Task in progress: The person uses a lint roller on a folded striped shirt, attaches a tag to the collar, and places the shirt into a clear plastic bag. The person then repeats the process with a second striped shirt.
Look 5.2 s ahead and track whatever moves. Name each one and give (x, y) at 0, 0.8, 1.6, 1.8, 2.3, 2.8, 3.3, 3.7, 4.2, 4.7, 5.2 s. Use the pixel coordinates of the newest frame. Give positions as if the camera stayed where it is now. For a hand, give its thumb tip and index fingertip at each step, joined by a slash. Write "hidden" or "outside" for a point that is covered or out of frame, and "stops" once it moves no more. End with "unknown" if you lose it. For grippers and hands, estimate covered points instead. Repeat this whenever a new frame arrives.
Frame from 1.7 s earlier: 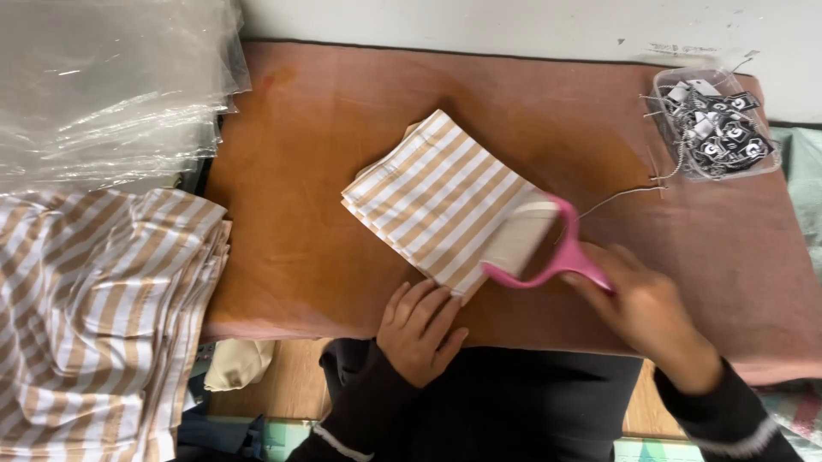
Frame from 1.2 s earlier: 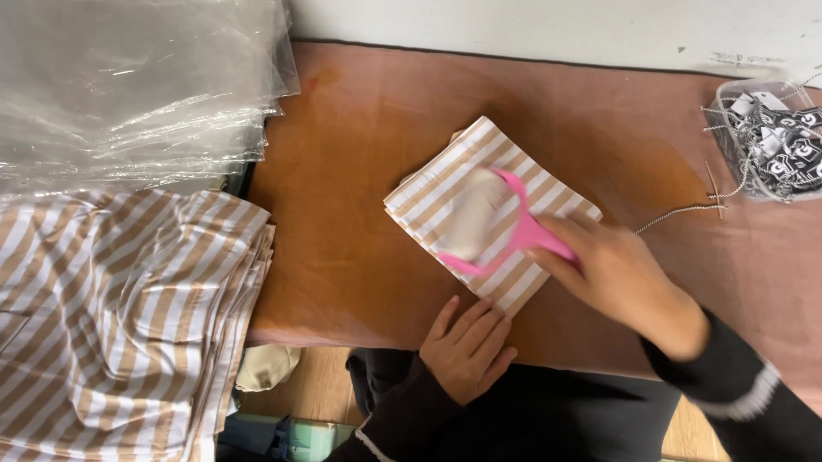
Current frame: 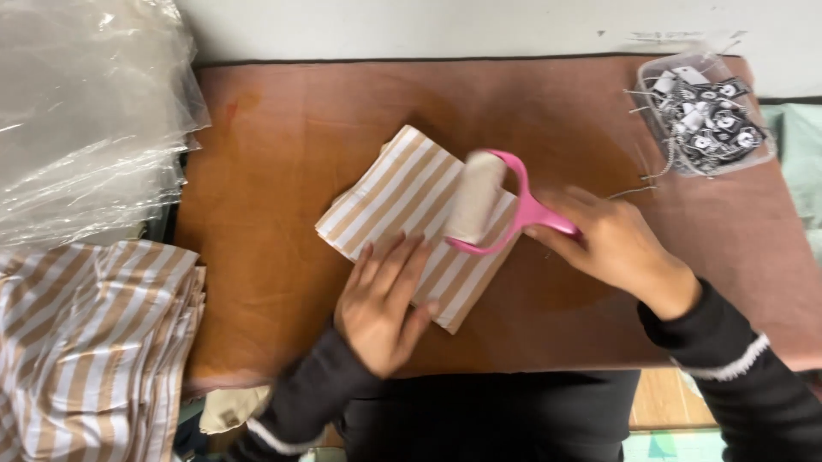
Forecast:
folded beige and white striped shirt: (421, 226) (424, 234) (423, 229) (422, 228) (424, 231) (423, 230) (425, 231) (432, 180) (507, 115) (493, 230) (486, 227)
pink lint roller: (507, 208) (704, 252) (704, 252) (704, 252) (704, 252) (704, 252) (704, 252) (704, 252) (704, 252) (683, 238) (432, 168)
left hand: (433, 301)/(427, 245) (495, 218)/(496, 206) (501, 220)/(497, 212) (506, 215)/(504, 212) (508, 212)/(501, 220) (507, 212)/(506, 215) (519, 216)/(501, 210) (462, 94)/(439, 96) (394, 175)/(403, 187) (425, 299)/(439, 308) (445, 305)/(446, 310)
right hand: (532, 231)/(531, 193) (607, 270)/(603, 254) (547, 223)/(549, 221) (566, 294)/(572, 304) (517, 229)/(522, 224) (530, 224)/(537, 220) (534, 365)/(560, 342) (486, 228)/(477, 207) (636, 161)/(592, 145) (711, 281)/(735, 252) (455, 188)/(458, 160)

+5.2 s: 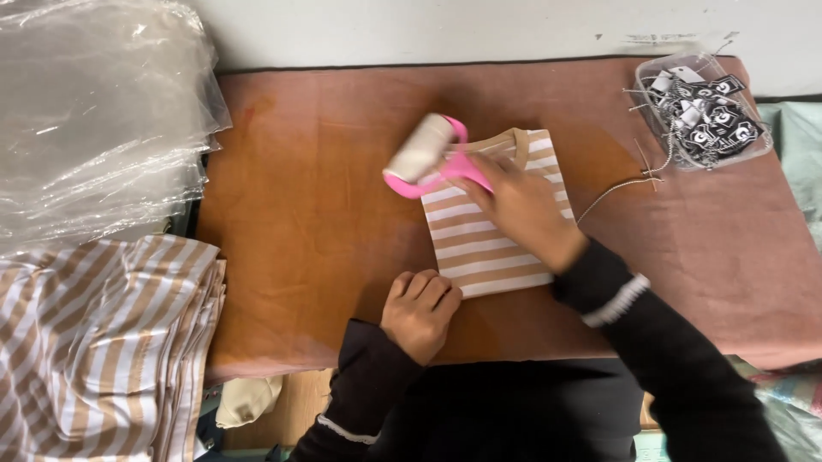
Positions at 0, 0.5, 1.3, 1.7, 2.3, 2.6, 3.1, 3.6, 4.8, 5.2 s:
folded beige and white striped shirt: (495, 218) (494, 203) (510, 211) (508, 206) (509, 204) (506, 204) (503, 210) (500, 224) stops
pink lint roller: (443, 162) (506, 253) (624, 204) (745, 255) (752, 249) stops
black hang tag with string: hidden hidden hidden hidden hidden (704, 123) (694, 120) (537, 194) (520, 194) (520, 195)
left hand: (456, 292)/(457, 298) (486, 324)/(432, 242) (526, 259)/(508, 196) (578, 263)/(567, 203) (583, 267)/(572, 201) (581, 268)/(570, 203) (576, 271)/(567, 209) (461, 158)/(458, 137) (482, 161)/(482, 142) (480, 159)/(481, 141)
right hand: (465, 182)/(467, 156) (542, 282)/(542, 242) (642, 239)/(646, 206) (764, 298)/(775, 271) (707, 137)/(706, 102) (705, 132)/(694, 133) (704, 127)/(700, 110) (519, 177)/(512, 161) (494, 167)/(490, 152) (490, 167)/(490, 155)

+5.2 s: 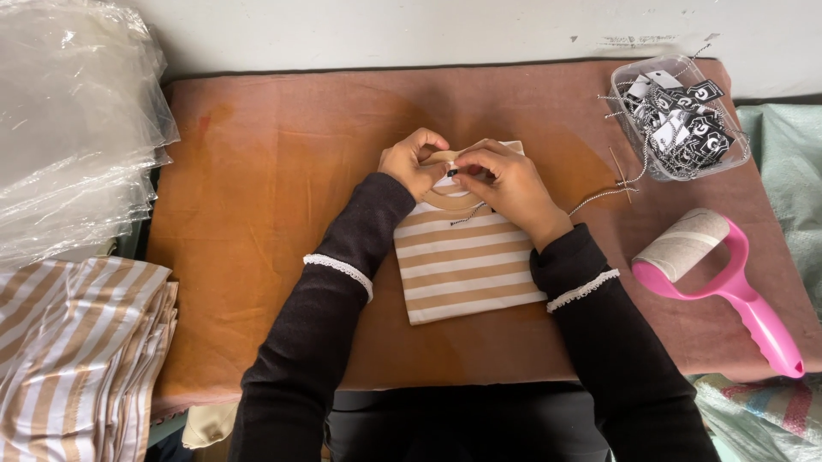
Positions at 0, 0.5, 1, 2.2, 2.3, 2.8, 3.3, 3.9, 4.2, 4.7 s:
left hand: (447, 170)/(448, 151) (450, 171)/(451, 151) (451, 177)/(449, 153) (446, 172)/(445, 154) (447, 171)/(446, 154) (447, 173)/(447, 153) (448, 174)/(447, 154) (449, 188)/(453, 151) (448, 192)/(454, 153) (446, 181)/(449, 170)
right hand: (457, 180)/(456, 168) (457, 179)/(455, 167) (457, 175)/(457, 167) (474, 170)/(472, 166) (471, 173)/(472, 169) (464, 174)/(464, 171) (463, 178)/(458, 168) (462, 176)/(462, 172) stops

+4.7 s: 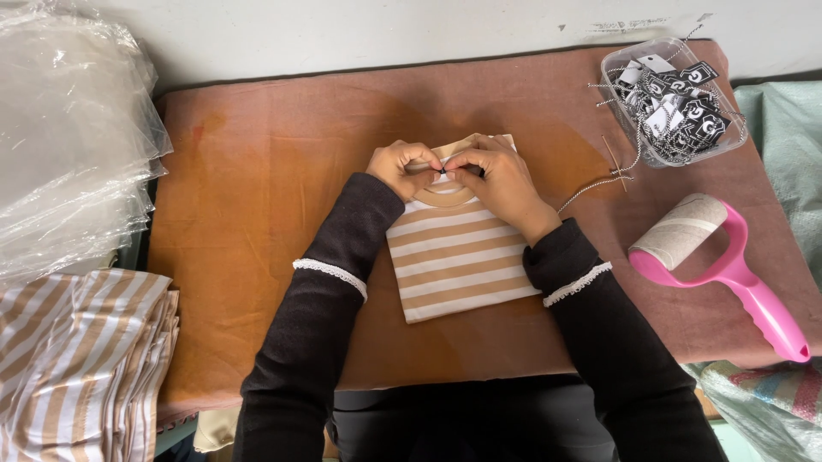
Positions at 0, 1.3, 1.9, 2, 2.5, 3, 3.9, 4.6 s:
black hang tag with string: hidden (481, 173) (472, 168) (469, 166) (459, 168) (464, 172) stops
left hand: (438, 177)/(440, 166) (439, 163)/(437, 159) (443, 146)/(440, 137) (447, 144)/(443, 133) (449, 160)/(441, 138) (446, 172)/(444, 143) (450, 165)/(451, 150) (443, 159)/(435, 156)
right hand: (452, 175)/(451, 170) (518, 204)/(498, 195) (486, 200)/(482, 198) (468, 175)/(463, 167) (450, 163)/(448, 153) (450, 166)/(454, 157) (446, 155)/(446, 153) (461, 165)/(460, 162)

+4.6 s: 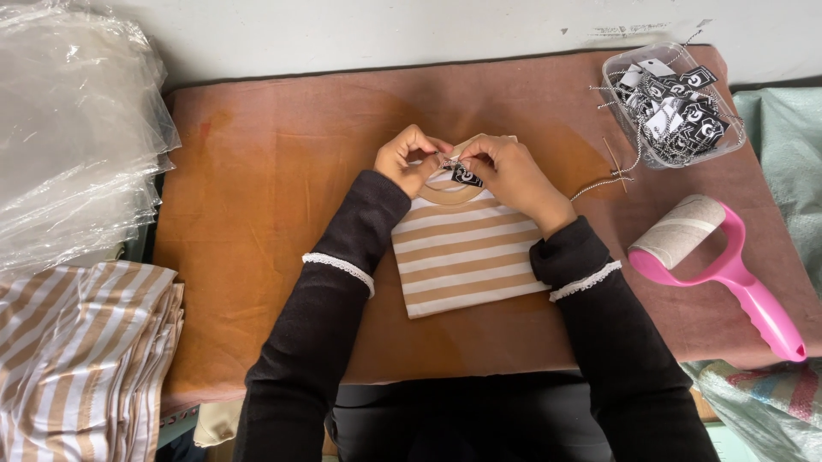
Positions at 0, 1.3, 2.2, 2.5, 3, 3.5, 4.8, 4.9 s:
left hand: (444, 158)/(437, 155) (444, 169)/(446, 144) (453, 173)/(450, 165) (456, 169)/(453, 164) (445, 168)/(442, 158) (443, 169)/(436, 150) (441, 170)/(434, 161) (450, 177)/(433, 164)
right hand: (462, 164)/(461, 162) (448, 173)/(447, 163) (450, 170)/(449, 143) (451, 167)/(444, 144) (448, 171)/(444, 160) (454, 163)/(449, 156) (449, 167)/(446, 164) (450, 165)/(446, 163)

